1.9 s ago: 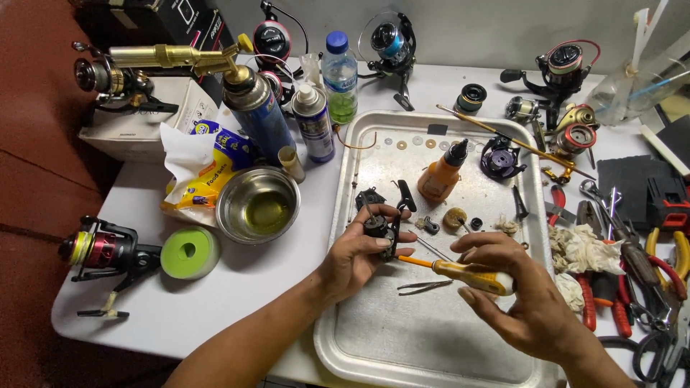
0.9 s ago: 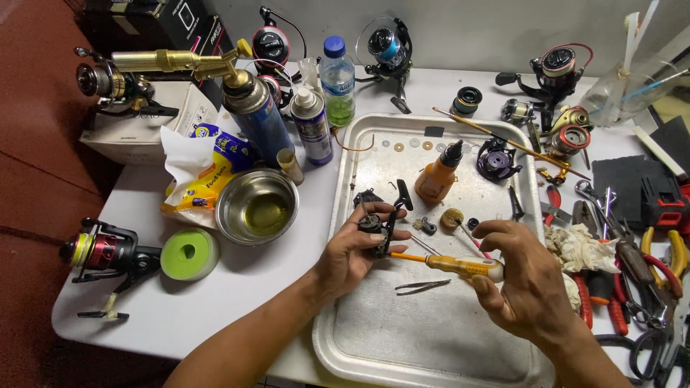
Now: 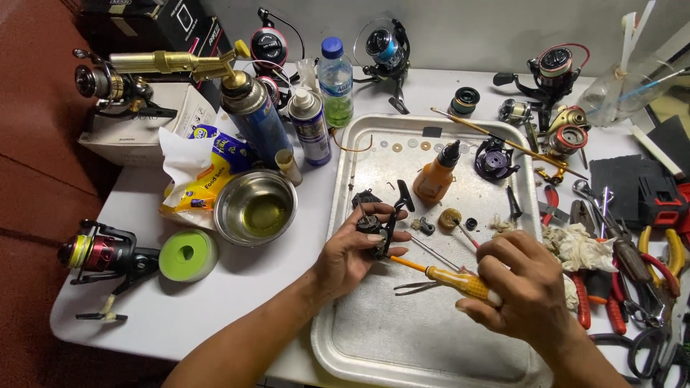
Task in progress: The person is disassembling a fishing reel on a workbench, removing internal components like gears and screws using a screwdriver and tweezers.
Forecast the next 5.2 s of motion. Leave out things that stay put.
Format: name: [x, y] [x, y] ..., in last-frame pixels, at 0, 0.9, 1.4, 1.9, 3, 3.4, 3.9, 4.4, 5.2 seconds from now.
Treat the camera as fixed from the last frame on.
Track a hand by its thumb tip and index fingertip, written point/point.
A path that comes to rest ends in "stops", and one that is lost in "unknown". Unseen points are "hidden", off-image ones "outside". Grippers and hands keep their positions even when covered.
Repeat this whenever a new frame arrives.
yellow-orange screwdriver: [444, 276] [444, 263] [440, 265] [440, 267] [437, 273] [436, 276] [432, 274] [433, 267] [432, 267]
right hand: [458, 309]/[486, 280] [465, 280]/[476, 249] [468, 281]/[484, 255] [468, 281]/[483, 262] [453, 291]/[482, 280] [465, 286]/[474, 277] [442, 296]/[457, 275] [444, 295]/[467, 267] [454, 283]/[471, 271]

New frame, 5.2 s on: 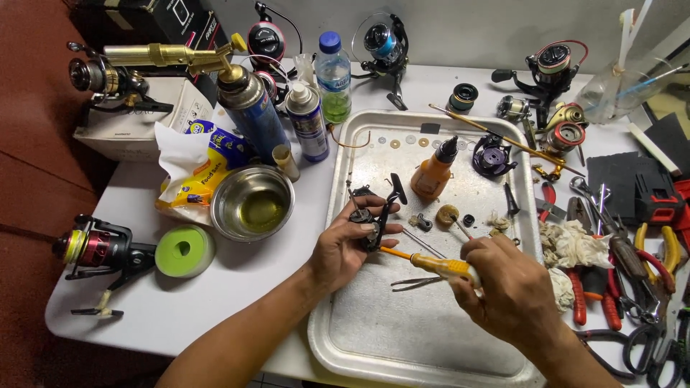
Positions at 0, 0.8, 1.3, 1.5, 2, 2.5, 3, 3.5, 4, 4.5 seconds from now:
left hand: [370, 229]/[381, 203] [369, 230]/[380, 204] [370, 229]/[381, 207] [369, 226]/[379, 211] [375, 227]/[376, 219] [371, 226]/[371, 216] [370, 225]/[370, 217] [372, 227]/[374, 217] [373, 225]/[377, 217] [378, 233]/[380, 224]
right hand: [451, 278]/[469, 267] [450, 281]/[468, 264] [445, 281]/[477, 281] [444, 284]/[463, 260] [424, 286]/[428, 266] [425, 283]/[426, 263] [432, 272]/[429, 265] [425, 282]/[430, 266] [423, 284]/[435, 265] [425, 276]/[434, 273]

